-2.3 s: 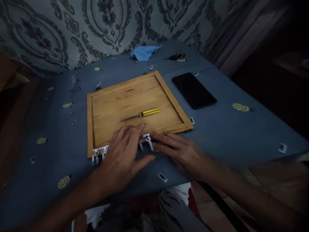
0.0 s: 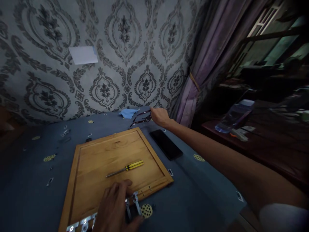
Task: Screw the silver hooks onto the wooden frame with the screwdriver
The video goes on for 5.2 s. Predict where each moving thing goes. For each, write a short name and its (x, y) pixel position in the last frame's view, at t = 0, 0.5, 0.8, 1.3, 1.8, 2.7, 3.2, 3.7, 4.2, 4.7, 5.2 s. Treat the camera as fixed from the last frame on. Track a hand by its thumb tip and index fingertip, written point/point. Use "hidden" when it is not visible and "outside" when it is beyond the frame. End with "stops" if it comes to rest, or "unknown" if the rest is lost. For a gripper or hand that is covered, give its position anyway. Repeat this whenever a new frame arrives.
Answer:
yellow and black screwdriver: (127, 168) (127, 168) (127, 168) (127, 168) (127, 168) (143, 155) (141, 168) (138, 183) (122, 191) (125, 184) (127, 184)
left hand: (130, 215)/(131, 184) (130, 216)/(133, 185) (128, 218)/(133, 185) (129, 219)/(134, 187) (135, 217)/(133, 189) (139, 217)/(132, 191) (138, 216)/(133, 193) (139, 218)/(133, 195) (138, 215)/(133, 193) (137, 216)/(133, 194) (137, 216)/(133, 190)

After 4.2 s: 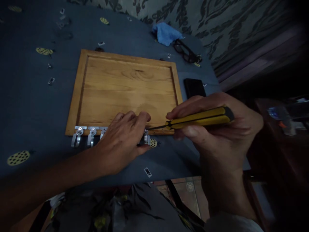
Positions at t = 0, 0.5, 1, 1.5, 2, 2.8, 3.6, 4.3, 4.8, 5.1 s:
yellow and black screwdriver: (186, 121) (182, 111) (189, 115) (187, 118) (175, 116) (183, 111) (173, 112) (170, 112) (188, 111) (183, 112)
right hand: (173, 127)/(179, 120) (171, 118)/(171, 108) (182, 120)/(175, 107) (181, 120)/(177, 116) (160, 128)/(161, 123) (169, 113)/(171, 114) (163, 120)/(160, 111) (157, 122)/(154, 107) (167, 115)/(175, 111) (162, 116)/(172, 112)

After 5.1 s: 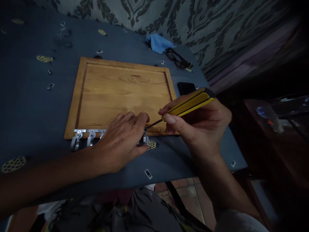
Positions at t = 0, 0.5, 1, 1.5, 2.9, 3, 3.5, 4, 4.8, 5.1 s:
yellow and black screwdriver: (178, 111) (177, 112) (177, 113) (173, 110) (178, 114) (179, 115) (167, 111) (182, 111) (177, 112) (176, 115)
right hand: (159, 114)/(168, 111) (154, 121)/(166, 113) (154, 123)/(167, 114) (160, 116)/(158, 104) (159, 122)/(164, 115) (160, 123)/(165, 117) (152, 122)/(156, 113) (172, 113)/(174, 108) (162, 117)/(169, 99) (159, 118)/(165, 114)

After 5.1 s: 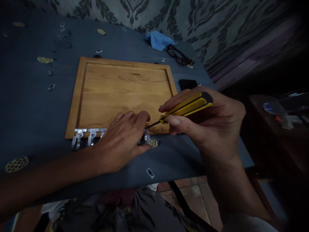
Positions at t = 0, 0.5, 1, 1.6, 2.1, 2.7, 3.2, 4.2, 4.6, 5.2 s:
yellow and black screwdriver: (177, 111) (173, 109) (203, 120) (183, 117) (185, 117) (169, 112) (158, 111) (174, 107) (180, 107) (188, 109)
right hand: (159, 116)/(166, 111) (156, 116)/(162, 109) (189, 116)/(198, 118) (173, 115)/(181, 116) (174, 114)/(182, 115) (147, 121)/(164, 112) (136, 105)/(159, 106) (156, 109)/(163, 108) (158, 114)/(171, 117) (169, 108)/(173, 114)

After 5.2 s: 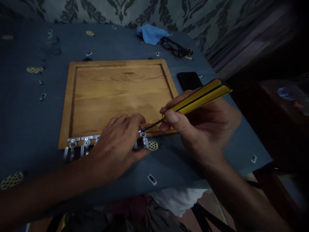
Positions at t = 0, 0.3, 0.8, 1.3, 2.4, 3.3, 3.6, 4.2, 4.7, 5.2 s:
yellow and black screwdriver: (182, 108) (178, 110) (176, 114) (168, 110) (170, 117) (188, 117) (180, 117) (168, 114) (202, 110) (179, 115)
right hand: (159, 109)/(167, 114) (152, 117)/(162, 118) (157, 129)/(159, 130) (144, 119)/(153, 113) (152, 121)/(161, 116) (186, 111)/(184, 113) (164, 115)/(175, 116) (146, 124)/(162, 119) (194, 89)/(203, 106) (159, 109)/(173, 118)

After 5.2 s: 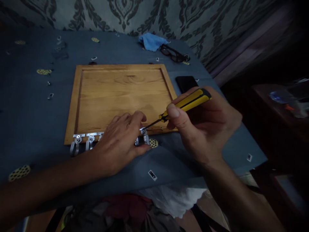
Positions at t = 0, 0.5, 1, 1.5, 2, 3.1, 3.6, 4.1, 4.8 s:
yellow and black screwdriver: (176, 110) (171, 111) (219, 97) (183, 110) (175, 112) (189, 108) (177, 110) (171, 115) (211, 136)
right hand: (160, 105)/(171, 114) (158, 117)/(158, 107) (228, 77)/(204, 93) (168, 104)/(172, 109) (155, 114)/(163, 113) (170, 105)/(172, 108) (161, 111)/(162, 114) (155, 125)/(154, 122) (230, 129)/(202, 127)

